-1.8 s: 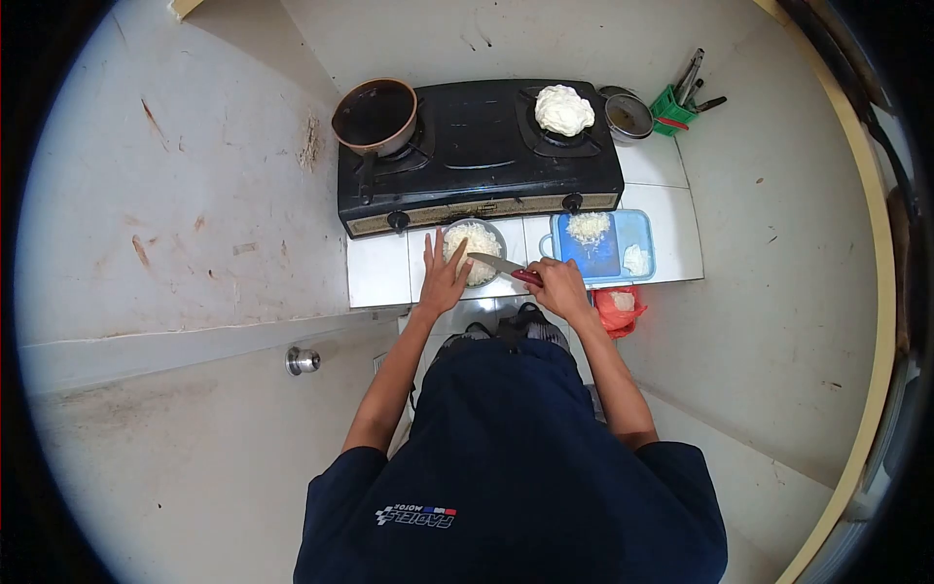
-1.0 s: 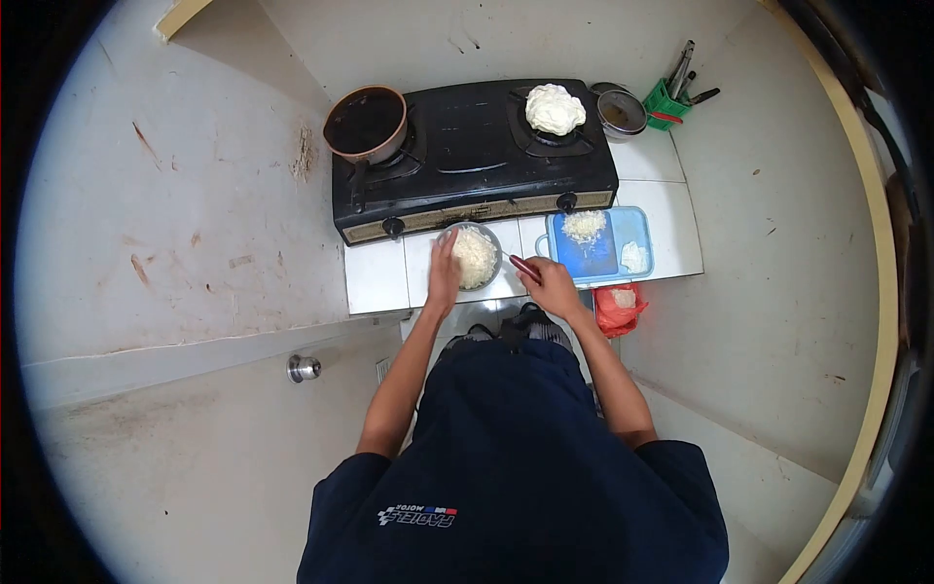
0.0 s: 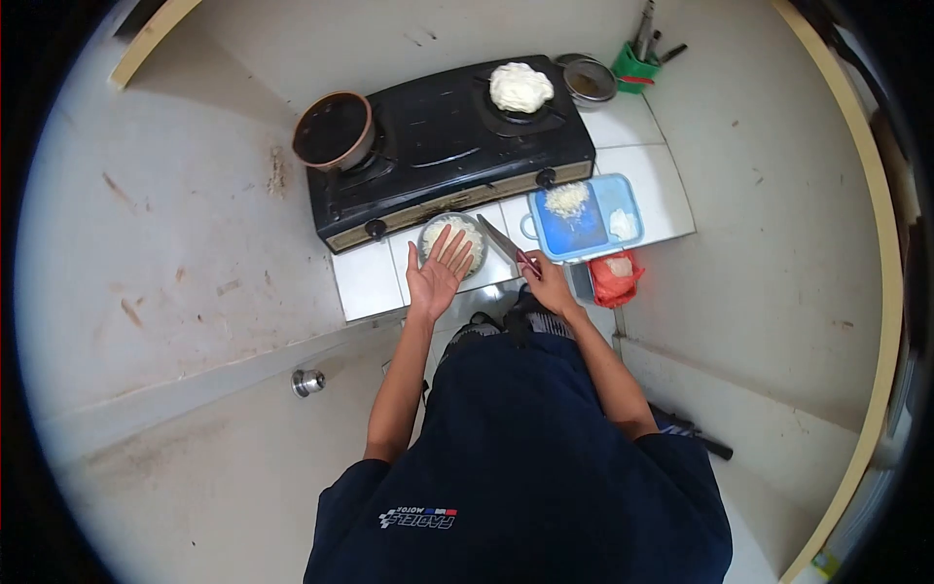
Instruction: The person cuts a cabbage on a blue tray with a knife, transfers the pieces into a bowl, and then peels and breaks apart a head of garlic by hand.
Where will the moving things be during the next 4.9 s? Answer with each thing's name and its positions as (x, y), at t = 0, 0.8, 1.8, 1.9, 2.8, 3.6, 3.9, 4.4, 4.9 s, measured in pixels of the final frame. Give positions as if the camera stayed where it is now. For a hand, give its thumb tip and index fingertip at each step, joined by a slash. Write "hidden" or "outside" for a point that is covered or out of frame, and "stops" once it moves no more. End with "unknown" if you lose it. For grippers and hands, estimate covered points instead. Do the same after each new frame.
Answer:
red-handled kitchen knife: (512, 250) (599, 241) (604, 214) (597, 224) (652, 260) (640, 256) (621, 223) (613, 215) (628, 204)
white cabbage leaf piece: (623, 225) (623, 225) (623, 225) (623, 225) (623, 225) (604, 216) (594, 207) (591, 206) (616, 215)
left hand: (408, 241)/(451, 227) (494, 213)/(523, 219) (510, 212)/(532, 206) (509, 215)/(530, 208) (619, 225)/(626, 210) (598, 216)/(600, 210) (591, 210)/(592, 199) (588, 206)/(586, 196) (613, 214)/(612, 207)
right hand: (523, 267)/(526, 259) (617, 245)/(613, 235) (624, 213)/(615, 207) (615, 222)/(606, 215) (655, 279)/(657, 273) (643, 275)/(644, 273) (624, 237)/(628, 239) (616, 234)/(622, 232) (633, 211)/(625, 213)

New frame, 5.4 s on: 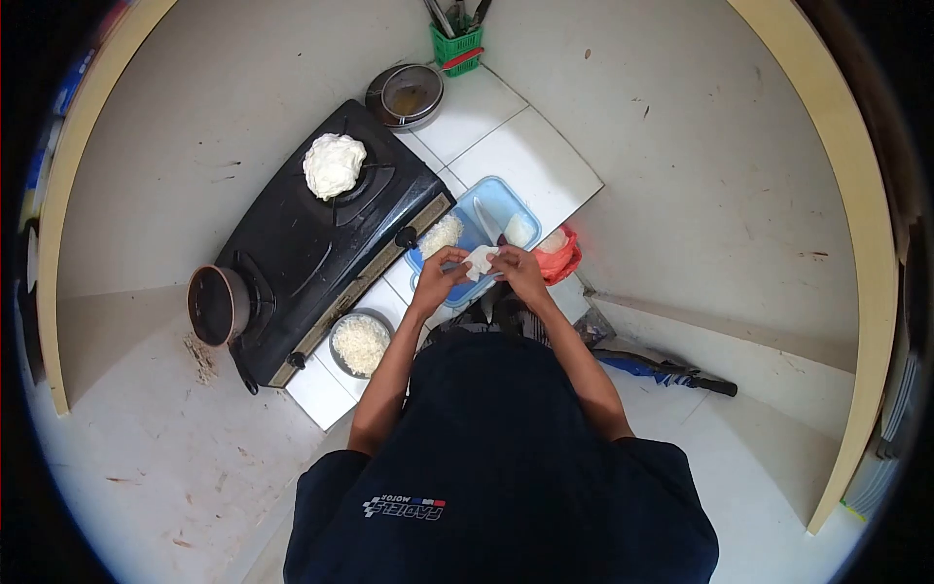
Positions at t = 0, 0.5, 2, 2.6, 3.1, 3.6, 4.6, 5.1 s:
red-handled kitchen knife: (495, 231) (497, 235) (469, 286) (474, 290) (530, 277) (542, 284) (489, 240) (492, 234)
white cabbage leaf piece: (480, 261) (459, 276) (464, 272) (466, 269) (472, 257) (479, 244) (455, 257) (460, 252)
small white cabbage offcut: hidden hidden hidden (444, 281) (491, 243) (509, 241) stops
left hand: (471, 266)/(470, 255) (452, 280)/(443, 271) (452, 278)/(444, 275) (445, 278)/(438, 274) (488, 245)/(480, 238) (486, 247)/(485, 234) (445, 264)/(448, 258) (450, 257)/(451, 246)
right hand: (490, 256)/(490, 258) (506, 262)/(511, 242) (480, 305)/(489, 296) (488, 311)/(498, 302) (527, 296)/(533, 299) (540, 301)/(544, 304) (496, 265)/(506, 256) (506, 262)/(514, 249)

